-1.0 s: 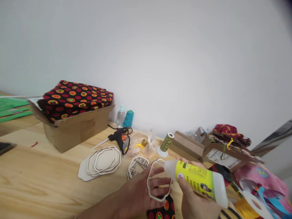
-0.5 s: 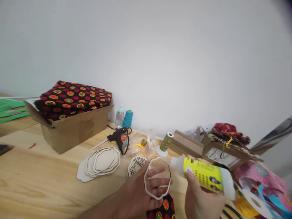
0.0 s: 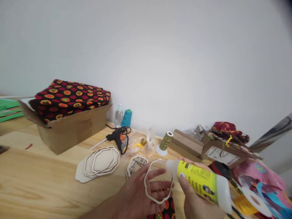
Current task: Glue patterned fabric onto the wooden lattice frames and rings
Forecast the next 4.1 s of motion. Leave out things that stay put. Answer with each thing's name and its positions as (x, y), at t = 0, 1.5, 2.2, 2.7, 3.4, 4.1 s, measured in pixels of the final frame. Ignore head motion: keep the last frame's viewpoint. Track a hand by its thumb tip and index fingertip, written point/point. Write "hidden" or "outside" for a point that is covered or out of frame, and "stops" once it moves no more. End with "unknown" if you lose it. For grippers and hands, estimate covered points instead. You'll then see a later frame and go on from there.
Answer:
glue bottle with yellow label: (198, 181) (197, 181) (194, 182) (187, 186) (183, 190) (180, 194)
right hand: (179, 175)/(190, 173) (179, 176)/(186, 170) (173, 175)/(180, 172) (170, 182)/(181, 167) (167, 188)/(174, 175) (167, 201)/(177, 176)

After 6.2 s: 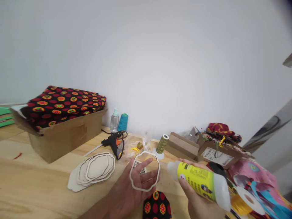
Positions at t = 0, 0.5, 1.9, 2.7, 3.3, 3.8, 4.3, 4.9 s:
glue bottle with yellow label: (197, 181) (197, 183) (196, 184) (191, 188) (191, 189) (184, 194) (181, 193) (178, 196)
right hand: (181, 176)/(192, 165) (179, 177)/(190, 165) (177, 180)/(189, 169) (173, 189)/(185, 173) (172, 192)/(185, 175) (169, 199)/(179, 176) (167, 199)/(176, 177) (165, 202)/(173, 182)

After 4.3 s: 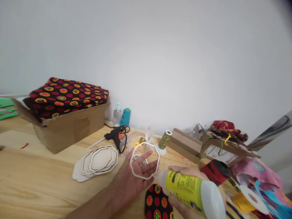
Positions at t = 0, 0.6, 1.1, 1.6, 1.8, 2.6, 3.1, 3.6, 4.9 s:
glue bottle with yellow label: (186, 190) (182, 193) (182, 193) (176, 194) (174, 194) (175, 194) (176, 192) (195, 161) (198, 177)
scalloped wooden ring: (145, 161) (145, 161) (145, 161) (147, 163) (148, 163) (150, 165) (152, 167) (147, 166) (146, 166)
left hand: (136, 149)/(152, 151) (135, 148)/(151, 152) (135, 148)/(151, 151) (136, 150)/(151, 153) (137, 150)/(151, 154) (138, 153)/(152, 155) (141, 155)/(152, 156) (134, 149)/(155, 154) (136, 151)/(154, 153)
right hand: (171, 195)/(181, 173) (169, 198)/(178, 178) (166, 199)/(176, 178) (159, 202)/(170, 179) (157, 199)/(170, 179) (158, 205)/(169, 178) (161, 199)/(171, 176) (204, 157)/(193, 150) (195, 175)/(217, 161)

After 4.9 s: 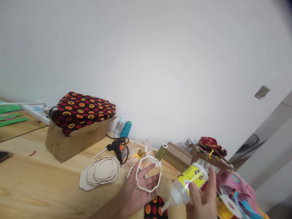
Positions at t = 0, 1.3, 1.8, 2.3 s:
scalloped wooden ring: (148, 174) (153, 180) stops
left hand: (142, 160)/(154, 164) (144, 167)/(156, 173) (147, 167)/(159, 172) (146, 166)/(160, 170)

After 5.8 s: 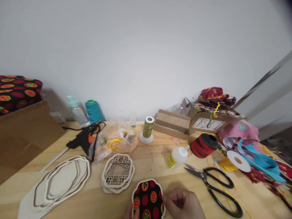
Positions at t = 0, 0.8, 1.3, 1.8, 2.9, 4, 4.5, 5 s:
scalloped wooden ring: hidden (149, 205) (149, 207) (149, 210) (148, 207) hidden outside outside
black patterned fabric panel: (148, 201) (148, 201) (149, 191) (147, 191) (147, 196) hidden (147, 216) (141, 190)

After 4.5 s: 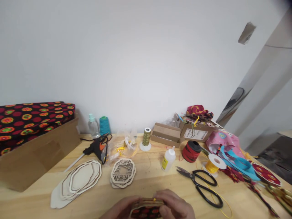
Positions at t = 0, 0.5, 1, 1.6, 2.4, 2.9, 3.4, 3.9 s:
scalloped wooden ring: (147, 212) (141, 190) (138, 167) (141, 175) (141, 180) (136, 167) (141, 164) (142, 167)
black patterned fabric panel: (147, 212) (141, 188) (138, 165) (141, 173) (141, 181) (136, 167) (141, 163) (142, 167)
right hand: (160, 209)/(154, 199) (152, 194)/(144, 185) (145, 170)/(142, 164) (145, 176)/(142, 174) (147, 177)/(144, 171) (143, 169)/(140, 160) (152, 158)/(146, 166) (153, 158)/(149, 171)

